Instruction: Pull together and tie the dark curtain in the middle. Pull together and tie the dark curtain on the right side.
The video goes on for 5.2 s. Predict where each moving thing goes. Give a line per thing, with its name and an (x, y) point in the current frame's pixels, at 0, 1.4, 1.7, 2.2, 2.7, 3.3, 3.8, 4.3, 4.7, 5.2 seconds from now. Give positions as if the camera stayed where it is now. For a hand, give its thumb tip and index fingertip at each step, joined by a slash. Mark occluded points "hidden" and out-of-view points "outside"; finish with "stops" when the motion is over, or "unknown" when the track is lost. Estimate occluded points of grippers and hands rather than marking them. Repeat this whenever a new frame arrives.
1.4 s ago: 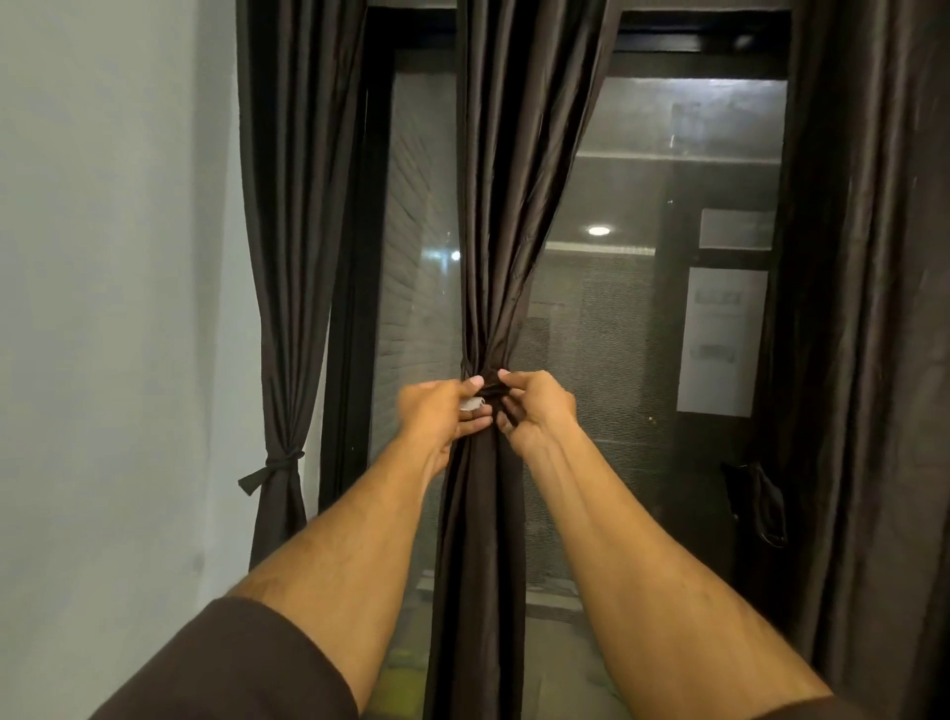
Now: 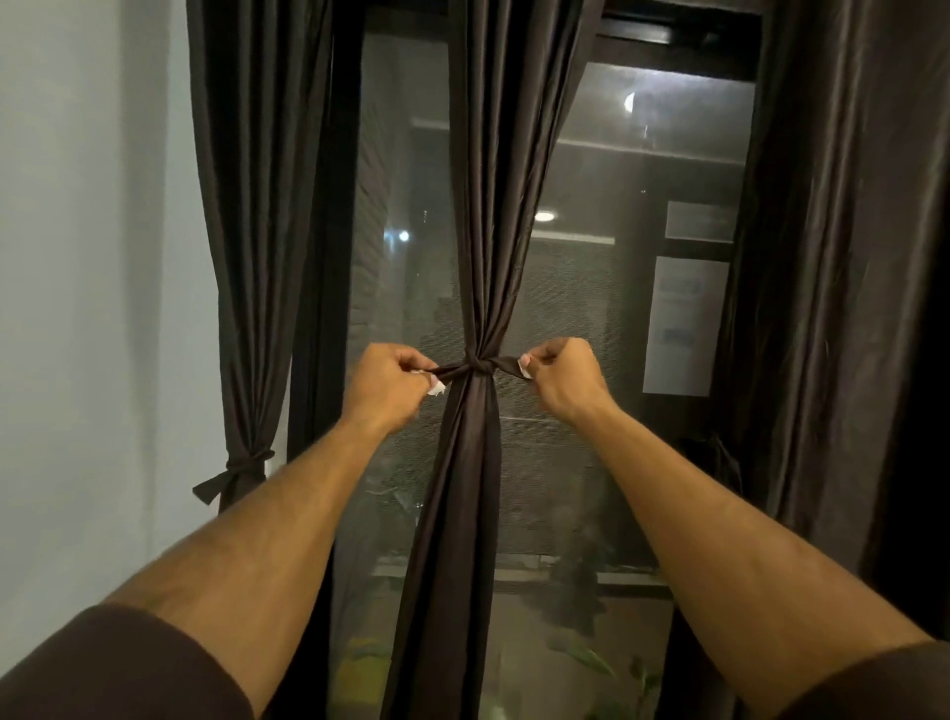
dark brown curtain: (487, 319) (500, 335) stops
dark brown curtain: (824, 327) outside outside outside (896, 218) (870, 233) (818, 221) (692, 229) (744, 263) (738, 353)
left hand: (429, 382)/(437, 374) (843, 269)/(817, 211) (852, 222)/(865, 149) (835, 191)/(834, 125) (781, 190)/(789, 194) (772, 216)/(774, 221) (767, 211)/(776, 198) (668, 163)/(662, 133) (731, 205)/(720, 230) (696, 353)/(699, 359)
right hand: (525, 356)/(522, 369) (905, 286)/outside (884, 262)/outside (863, 242)/(875, 193) (795, 217)/(799, 171) (848, 215)/(882, 185) (800, 199)/(846, 144) (670, 174)/(678, 114) (722, 228)/(715, 203) (707, 329)/(704, 313)

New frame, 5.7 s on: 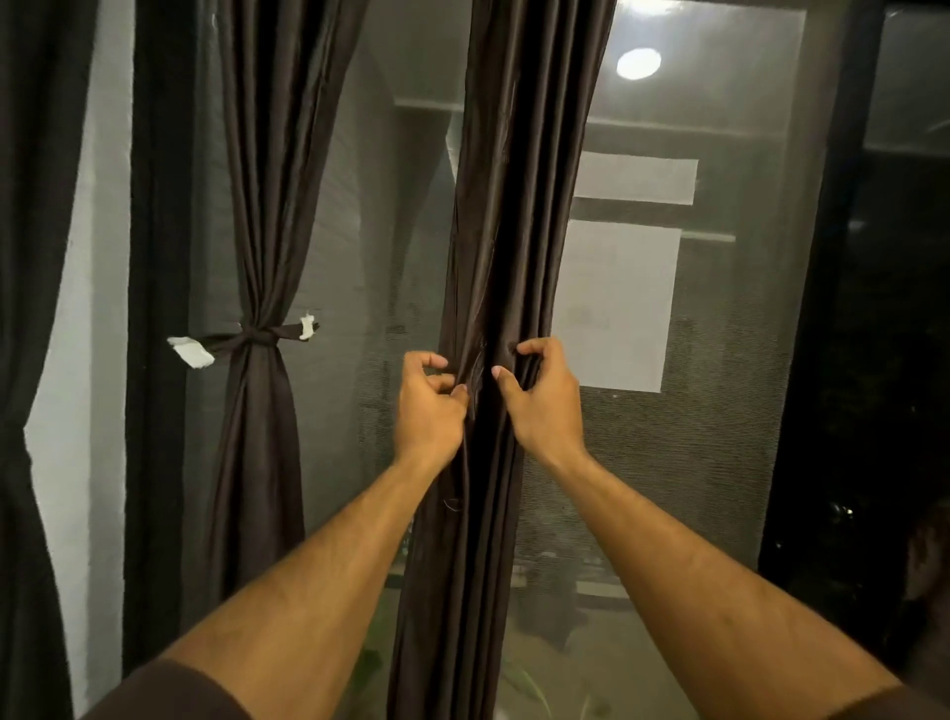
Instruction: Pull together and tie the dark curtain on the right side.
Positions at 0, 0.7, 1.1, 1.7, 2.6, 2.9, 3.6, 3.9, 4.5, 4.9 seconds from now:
dark brown curtain: (493, 364) (501, 376) (485, 368) (483, 373) (500, 423) (512, 412) (543, 383) (510, 450) (501, 433) (508, 436)
dark fabric curtain tie: hidden hidden hidden hidden (453, 470) (466, 468) (518, 482) (532, 472) (562, 463) (561, 455)
left hand: (458, 383)/(448, 367) (473, 391)/(471, 378) (470, 392)/(454, 373) (452, 402)/(438, 371) (468, 477)/(445, 468) (464, 454)/(471, 432) (574, 402)/(548, 415) (536, 420)/(521, 415) (506, 438)/(479, 412) (515, 437)/(499, 420)
right hand: (501, 365)/(520, 351) (513, 375)/(514, 356) (482, 369)/(480, 360) (478, 352)/(481, 340) (515, 450)/(503, 422) (518, 451)/(507, 426) (547, 448)/(522, 421) (529, 487)/(504, 477) (556, 442)/(520, 425) (547, 437)/(547, 447)

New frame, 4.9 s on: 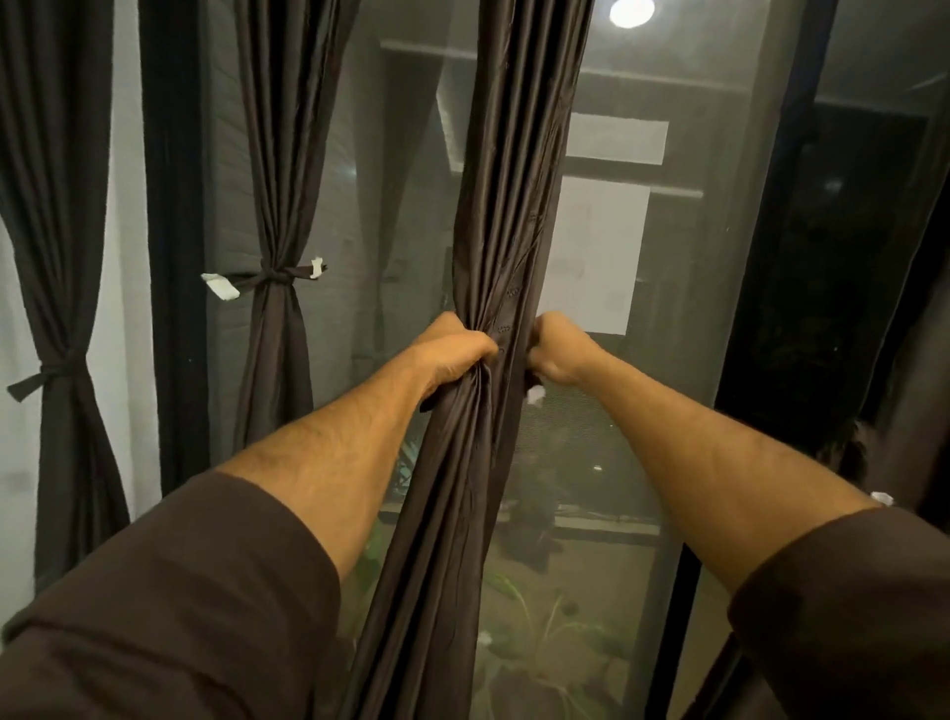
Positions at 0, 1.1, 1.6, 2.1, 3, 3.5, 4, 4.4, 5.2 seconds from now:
dark brown curtain: (490, 356) (505, 361) (496, 364) (485, 364) (496, 352) (499, 359) (500, 361) (500, 344) outside
dark fabric curtain tie: (531, 371) (500, 404) (499, 405) (486, 407) (494, 396) (494, 399) (495, 395) (490, 379) (521, 371)
left hand: (495, 354)/(483, 344) (499, 390)/(501, 401) (487, 410)/(492, 399) (464, 396)/(471, 395) (481, 396)/(484, 400) (483, 392)/(480, 393) (474, 404)/(472, 397) (449, 388)/(455, 385) (797, 445)/(780, 426)
right hand: (521, 359)/(521, 366) (503, 381)/(522, 401) (497, 409)/(492, 402) (488, 410)/(494, 410) (477, 374)/(490, 382) (504, 391)/(506, 397) (518, 385)/(527, 390) (538, 370)/(540, 376) (856, 400)/(871, 394)

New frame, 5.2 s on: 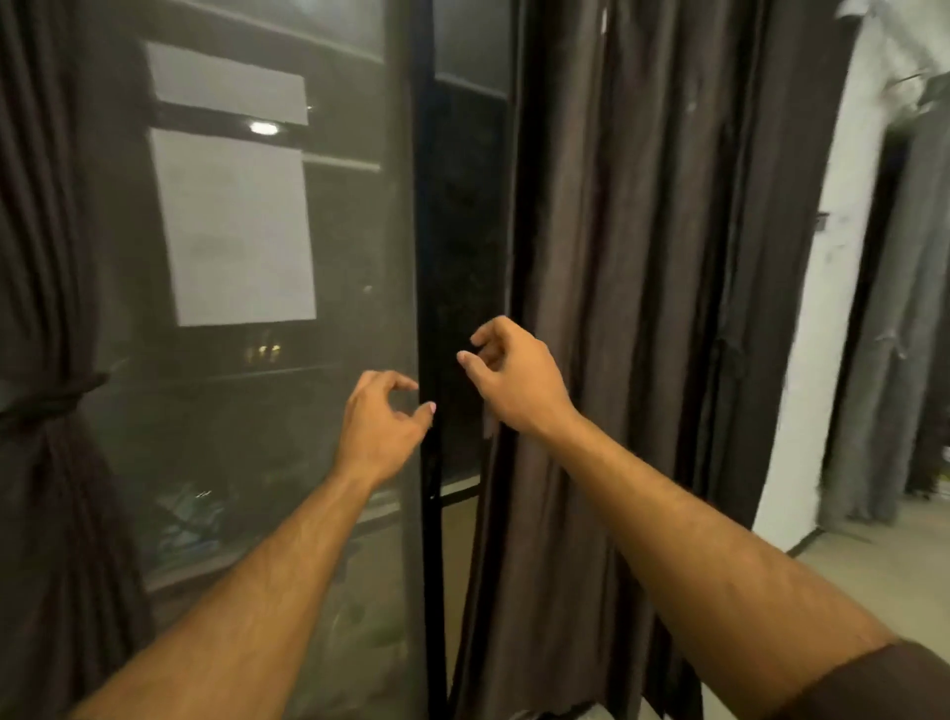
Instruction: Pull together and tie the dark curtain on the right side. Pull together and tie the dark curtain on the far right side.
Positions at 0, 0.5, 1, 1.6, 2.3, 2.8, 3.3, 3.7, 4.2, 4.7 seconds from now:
dark brown curtain: (616, 341) (616, 341) (616, 341) (650, 146) (639, 149) (661, 137) (652, 132) (637, 126) (601, 129) (589, 132)
left hand: (433, 403)/(419, 388) (562, 264)/(540, 228) (543, 130)/(521, 71) (505, 145)/(497, 107) (501, 115)/(495, 80) (513, 143)/(537, 114) (504, 143)/(512, 121) (498, 136)/(508, 123) (465, 147)/(476, 117) (515, 165)/(519, 134)
right hand: (459, 350)/(473, 342) (599, 240)/(619, 219) (609, 110)/(649, 60) (566, 147)/(572, 136) (484, 105)/(507, 99) (599, 80)/(617, 98) (567, 142)/(591, 134) (501, 106)/(489, 90) (556, 78)/(587, 79) (544, 134)/(547, 116)

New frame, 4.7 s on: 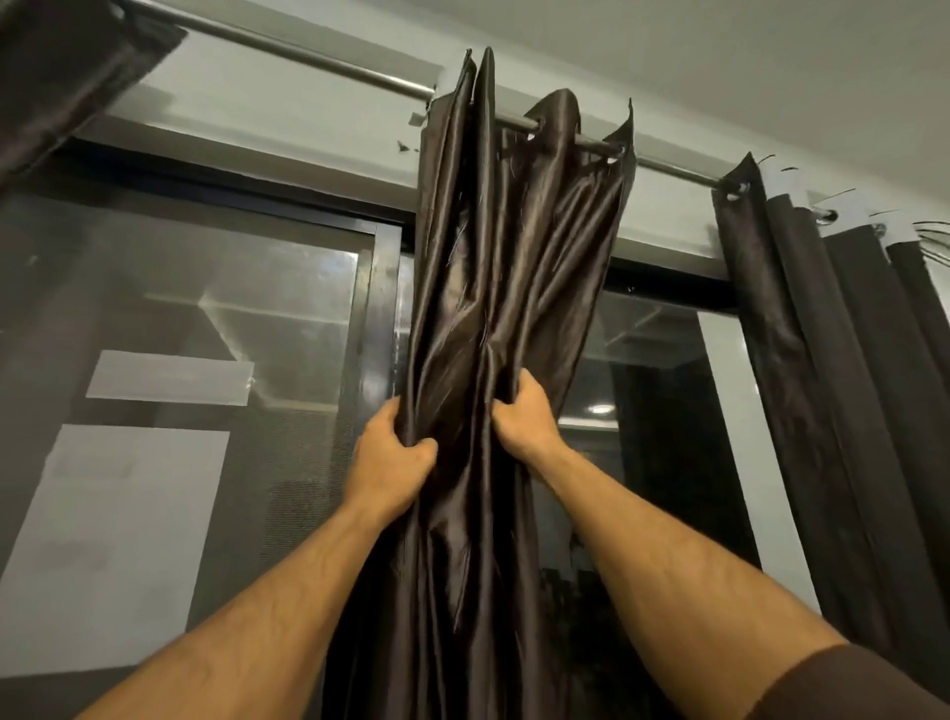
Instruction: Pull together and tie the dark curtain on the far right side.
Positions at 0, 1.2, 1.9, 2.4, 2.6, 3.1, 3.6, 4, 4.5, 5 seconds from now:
dark brown curtain: (478, 408) (376, 672) outside outside outside outside outside outside outside outside
left hand: (430, 446)/(432, 407) (359, 651)/(363, 632) outside outside outside outside outside outside outside outside
right hand: (485, 401)/(492, 380) (347, 562)/(361, 531) outside outside outside outside outside outside/(501, 712) outside outside

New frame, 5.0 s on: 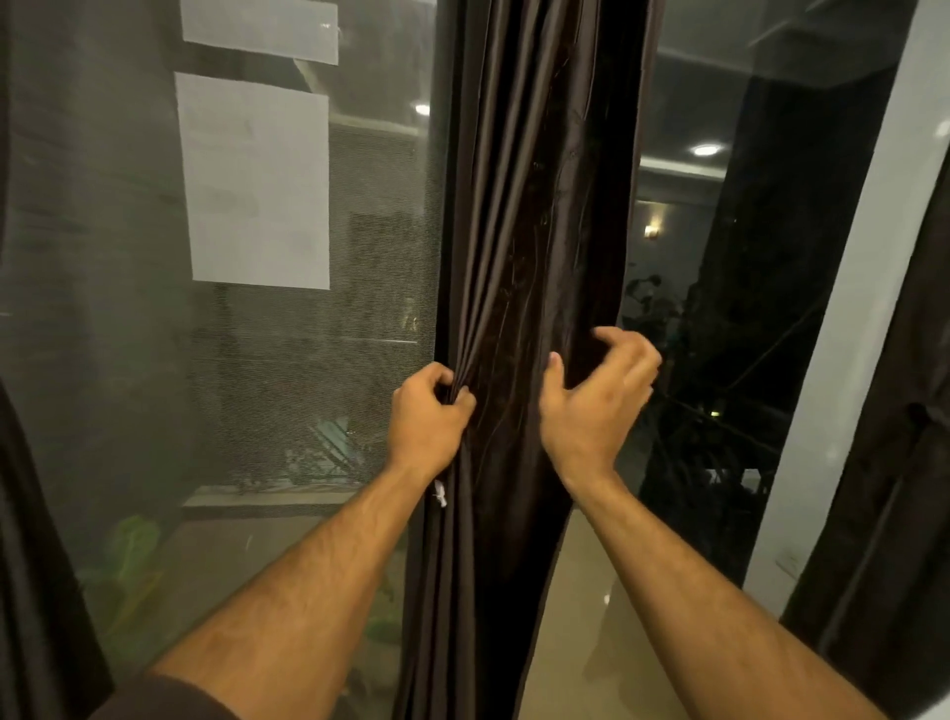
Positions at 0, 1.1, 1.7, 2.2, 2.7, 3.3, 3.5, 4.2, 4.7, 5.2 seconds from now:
dark brown curtain: (512, 356) (502, 364) (498, 360) (496, 347) (482, 350) (484, 347) (484, 355) (461, 371) (459, 386) (476, 378)
dark fabric curtain tie: (441, 482) (480, 415) (497, 409) (489, 399) (484, 445) (483, 432) (492, 437) (499, 435) (448, 459) (491, 439)
left hand: (466, 388)/(459, 391) (490, 418)/(491, 397) (450, 388)/(461, 382) (522, 418)/(467, 353) (505, 412)/(491, 366) (485, 416)/(489, 387) (490, 415)/(491, 396) (463, 390)/(448, 407) (437, 392)/(449, 399) (498, 404)/(494, 420)
right hand: (556, 357)/(597, 332) (506, 366)/(498, 369) (504, 366)/(507, 392) (499, 373)/(481, 370) (495, 398)/(472, 392) (500, 354)/(471, 359) (498, 363)/(485, 358) (475, 413)/(476, 406) (471, 438)/(477, 438) (517, 413)/(478, 432)

